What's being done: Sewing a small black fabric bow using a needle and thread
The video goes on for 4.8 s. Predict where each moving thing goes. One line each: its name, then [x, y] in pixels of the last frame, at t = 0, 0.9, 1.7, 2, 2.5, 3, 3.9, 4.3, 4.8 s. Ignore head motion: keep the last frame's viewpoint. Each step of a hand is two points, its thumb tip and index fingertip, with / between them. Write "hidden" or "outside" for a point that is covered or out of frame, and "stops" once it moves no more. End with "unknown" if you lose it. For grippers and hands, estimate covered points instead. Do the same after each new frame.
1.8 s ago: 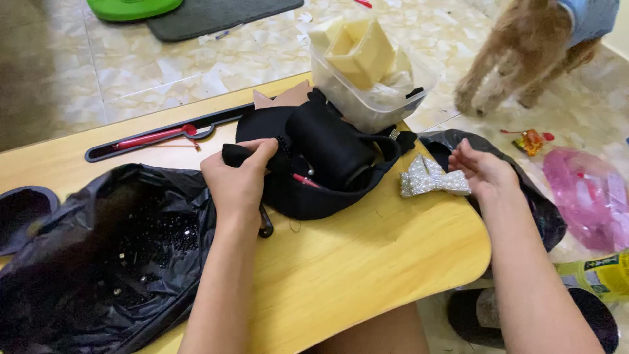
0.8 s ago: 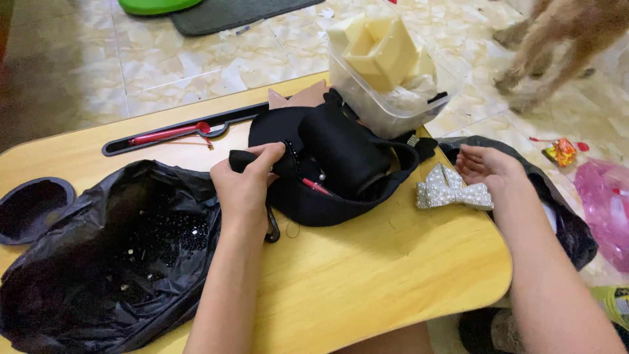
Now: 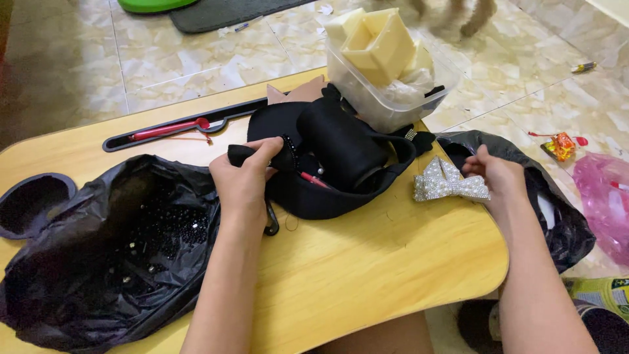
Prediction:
black beaded fabric bow: [264, 155] [260, 158] [259, 158] [219, 166] [171, 226] [164, 231] [250, 172] [288, 151] [279, 156]
left hand: [275, 142]/[273, 146] [279, 144]/[272, 146] [276, 144]/[270, 144] [236, 153]/[229, 151] [185, 206]/[191, 202] [195, 214]/[189, 206] [257, 158]/[252, 161] [305, 140]/[293, 142] [296, 147]/[283, 149]
right hand: [483, 146]/[472, 159] [431, 145]/[429, 150] [428, 139]/[428, 131] [425, 142]/[425, 145] [327, 162]/[314, 155] [310, 178]/[293, 166] [509, 124]/[507, 112] [495, 118]/[503, 124] [434, 160]/[429, 156]

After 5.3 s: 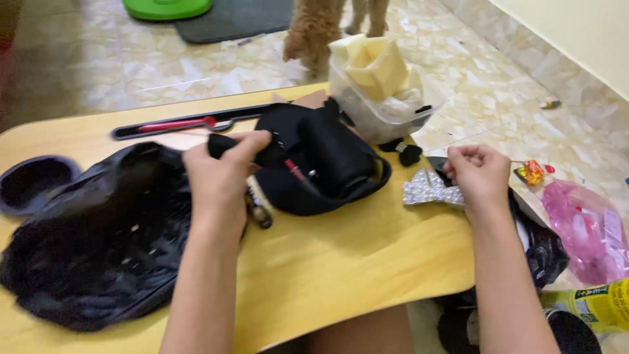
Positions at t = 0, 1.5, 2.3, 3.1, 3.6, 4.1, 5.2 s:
black beaded fabric bow: [247, 148] [247, 235] [254, 246] [259, 241] [261, 240] [262, 239] [260, 227]
sewing needle with black thread: hidden [286, 211] [296, 217] [298, 215] [299, 215] [298, 216] [293, 206]
left hand: [267, 137]/[254, 143] [266, 218]/[256, 217] [272, 229]/[262, 233] [275, 221]/[266, 222] [277, 222]/[269, 223] [278, 220]/[269, 218] [281, 214]/[276, 208]
right hand: [453, 150]/[456, 152] [284, 219]/[277, 209] [287, 222]/[285, 215] [293, 219]/[291, 213] [293, 220]/[293, 211] [290, 221]/[290, 213] [287, 210]/[284, 207]

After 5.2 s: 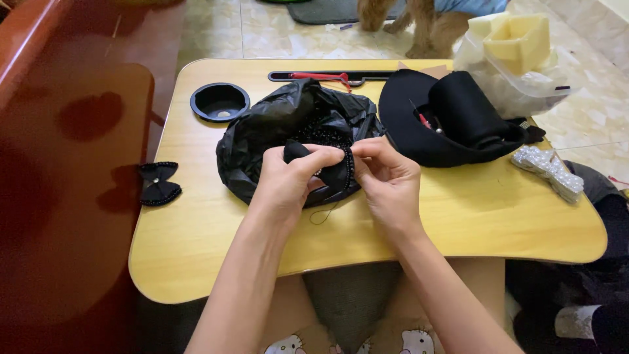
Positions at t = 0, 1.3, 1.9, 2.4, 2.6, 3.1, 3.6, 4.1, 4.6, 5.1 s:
black beaded fabric bow: [320, 166] [321, 168] [321, 165] [326, 166] [299, 138] [256, 138] [232, 146] [291, 168] [300, 170] [302, 171]
sewing needle with black thread: [351, 153] [350, 154] [352, 151] [348, 150] [365, 134] [354, 145] [343, 157] [333, 167] [336, 168] [339, 167]
left hand: [344, 156]/[335, 153] [343, 157]/[337, 155] [347, 156]/[336, 156] [349, 155]/[343, 155] [315, 135]/[312, 156] [273, 140]/[277, 140] [258, 149]/[256, 147] [322, 163]/[316, 153] [325, 166]/[322, 158] [330, 170]/[327, 162]
right hand: [343, 158]/[344, 153] [342, 159]/[343, 158] [350, 156]/[357, 143] [346, 158]/[353, 148] [395, 120]/[392, 122] [555, 120]/[533, 125] [539, 130]/[524, 133] [342, 181]/[335, 175] [348, 181]/[339, 176] [348, 176]/[339, 176]

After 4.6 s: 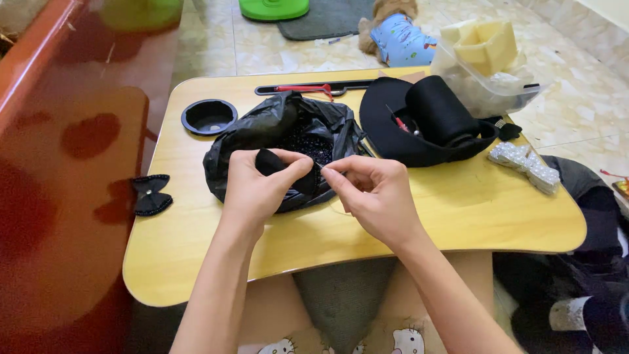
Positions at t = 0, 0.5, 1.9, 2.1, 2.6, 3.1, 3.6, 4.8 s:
black beaded fabric bow: [287, 169] [289, 170] [206, 170] [220, 173] [278, 180] [291, 181] [301, 185] [298, 180]
sewing needle with black thread: [319, 166] [322, 165] [483, 112] [443, 122] [317, 174] [322, 169] [324, 162] [336, 153]
left hand: [309, 165]/[307, 158] [314, 168]/[311, 161] [234, 187]/[238, 179] [252, 192]/[254, 184] [298, 169]/[295, 157] [311, 181]/[303, 158] [320, 184]/[313, 163] [310, 160]/[308, 155]
right hand: [331, 177]/[323, 173] [331, 173]/[323, 173] [501, 104]/[493, 114] [456, 112]/[448, 124] [323, 172]/[312, 178] [325, 167]/[322, 172] [326, 158]/[330, 168] [337, 151]/[338, 163]

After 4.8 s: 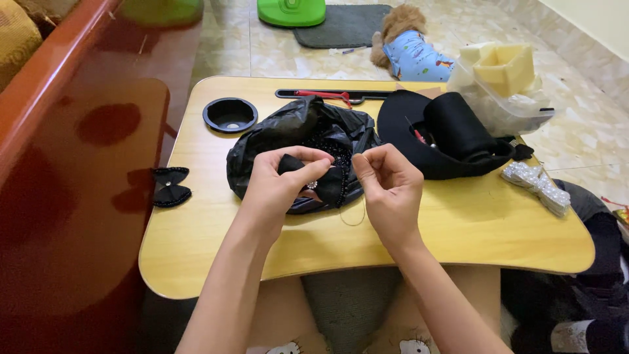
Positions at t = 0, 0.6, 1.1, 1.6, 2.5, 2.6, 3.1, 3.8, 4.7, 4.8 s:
black beaded fabric bow: [313, 182] [314, 183] [330, 187] [322, 161] [304, 160] [307, 166] [316, 181] stops
sewing needle with black thread: [353, 158] [352, 154] [358, 146] [355, 148] [355, 154] [348, 164] [343, 169] [341, 171] stops
left hand: [327, 163]/[324, 159] [323, 153]/[312, 134] [357, 216]/[341, 181] [329, 165]/[330, 162] [307, 155]/[312, 166] [312, 163]/[317, 174] [325, 175]/[328, 182] [327, 177]/[327, 184] stops
right hand: [353, 156]/[354, 168] [351, 153]/[351, 166] [360, 144]/[359, 158] [356, 147]/[357, 158] [362, 156]/[355, 155] [352, 161]/[350, 160] [346, 165]/[346, 166] [345, 167]/[346, 167] stops

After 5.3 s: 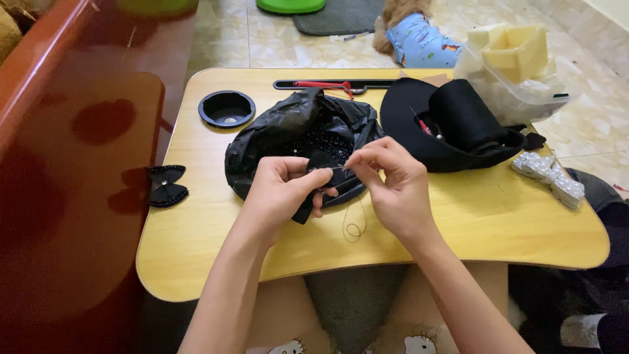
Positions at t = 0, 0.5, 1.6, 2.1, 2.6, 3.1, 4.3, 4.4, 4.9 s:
sewing needle with black thread: [340, 167] [344, 168] [339, 168] [346, 167] [346, 168] [335, 165] [339, 166] [336, 173] [328, 171]
left hand: [331, 173]/[330, 180] [328, 173]/[329, 179] [329, 173]/[329, 179] [327, 174]/[327, 179] [326, 175]/[326, 181] [326, 171]/[327, 178] [333, 169]/[332, 178] [331, 166]/[330, 177] [323, 159]/[320, 170]
right hand: [348, 162]/[345, 162] [351, 160]/[348, 164] [346, 165]/[342, 167] [355, 159]/[350, 165] [355, 162]/[350, 167] [341, 166]/[338, 156] [344, 161]/[350, 139] [342, 160]/[343, 141] [328, 185]/[329, 161]

